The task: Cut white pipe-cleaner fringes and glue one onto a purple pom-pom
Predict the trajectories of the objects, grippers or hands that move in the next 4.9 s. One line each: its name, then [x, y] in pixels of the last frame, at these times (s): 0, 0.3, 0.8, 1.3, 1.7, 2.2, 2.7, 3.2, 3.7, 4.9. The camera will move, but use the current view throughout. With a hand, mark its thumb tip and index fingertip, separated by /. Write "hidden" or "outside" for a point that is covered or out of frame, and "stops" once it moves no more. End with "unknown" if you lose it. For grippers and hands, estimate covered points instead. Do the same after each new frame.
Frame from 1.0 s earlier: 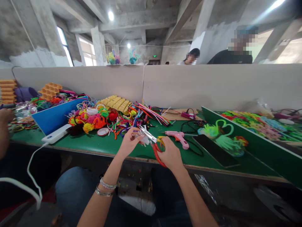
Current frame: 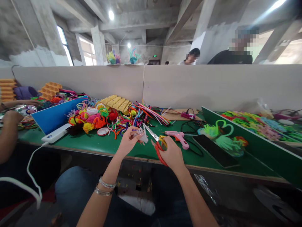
red and yellow handled scissors: [157, 139] [155, 140] [155, 140] [155, 141] [155, 141] [155, 141] [166, 134] [169, 139] [165, 140] [155, 140]
right hand: [155, 144]/[160, 141] [155, 145]/[160, 141] [154, 145]/[159, 142] [155, 145]/[158, 142] [154, 146]/[157, 143] [153, 147]/[157, 143] [164, 140]/[171, 136] [174, 144]/[179, 138] [165, 144]/[169, 141] [154, 145]/[158, 139]

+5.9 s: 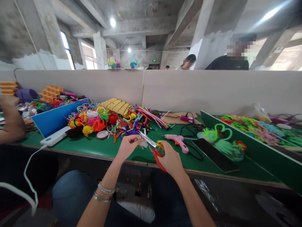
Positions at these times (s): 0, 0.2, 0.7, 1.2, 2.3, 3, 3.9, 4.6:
red and yellow handled scissors: [155, 145] [155, 145] [155, 145] [157, 143] [165, 147] [166, 143] [164, 144] hidden
white pipe-cleaner fringe: [143, 141] [143, 141] [144, 141] [143, 141] [139, 142] [147, 153] [152, 149] [146, 140]
left hand: [144, 140]/[144, 138] [144, 139]/[144, 138] [144, 140]/[144, 138] [143, 139]/[144, 137] [140, 141]/[139, 133] [151, 153]/[151, 141] [150, 145]/[151, 140] [145, 139]/[145, 136]
right hand: [156, 150]/[158, 144] [155, 150]/[157, 144] [155, 150]/[157, 145] [155, 148]/[160, 144] [173, 149]/[171, 142] [156, 146]/[160, 146] [157, 146]/[161, 144] unknown

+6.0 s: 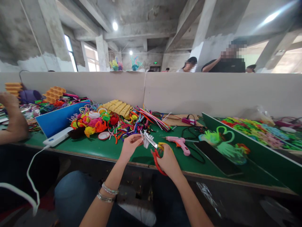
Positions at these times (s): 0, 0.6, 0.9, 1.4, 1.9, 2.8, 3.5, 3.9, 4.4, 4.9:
right hand: [155, 151]/[159, 145] [155, 151]/[159, 146] [155, 151]/[159, 147] [155, 152]/[159, 148] [155, 151]/[159, 149] [155, 151]/[159, 150] [155, 151]/[160, 151] [156, 150]/[161, 150] [158, 150]/[163, 147] [157, 151]/[161, 148]

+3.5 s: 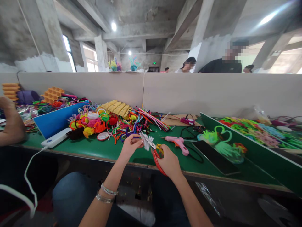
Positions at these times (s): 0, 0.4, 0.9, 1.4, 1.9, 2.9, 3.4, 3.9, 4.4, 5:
red and yellow handled scissors: [155, 148] [156, 147] [158, 145] [156, 147] [156, 147] [161, 145] [159, 145] [162, 144] stops
right hand: [154, 151]/[159, 151] [155, 150]/[160, 150] [157, 150]/[162, 147] [155, 151]/[160, 148] [154, 151]/[159, 149] [159, 148]/[164, 145] [160, 149]/[165, 144] [163, 148]/[170, 143] [166, 147]/[173, 143] [163, 147]/[170, 142]

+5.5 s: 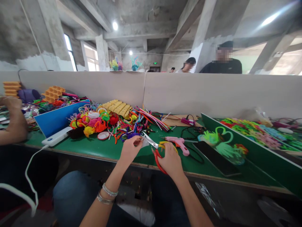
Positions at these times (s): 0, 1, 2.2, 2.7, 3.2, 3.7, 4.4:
red and yellow handled scissors: [157, 146] [166, 146] [162, 145] stops
white pipe-cleaner fringe: [144, 142] [150, 149] [142, 134] [144, 136] stops
left hand: [143, 142]/[143, 140] [149, 145]/[151, 142] [141, 135]/[139, 133] [142, 136]/[140, 133] stops

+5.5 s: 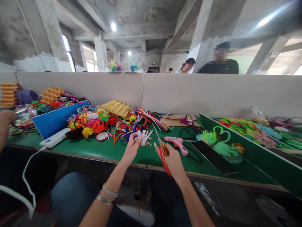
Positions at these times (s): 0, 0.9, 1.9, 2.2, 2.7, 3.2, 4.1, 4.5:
red and yellow handled scissors: [161, 143] [170, 140] [156, 145] stops
right hand: [157, 148]/[162, 153] [168, 145]/[176, 142] [154, 150]/[159, 146] stops

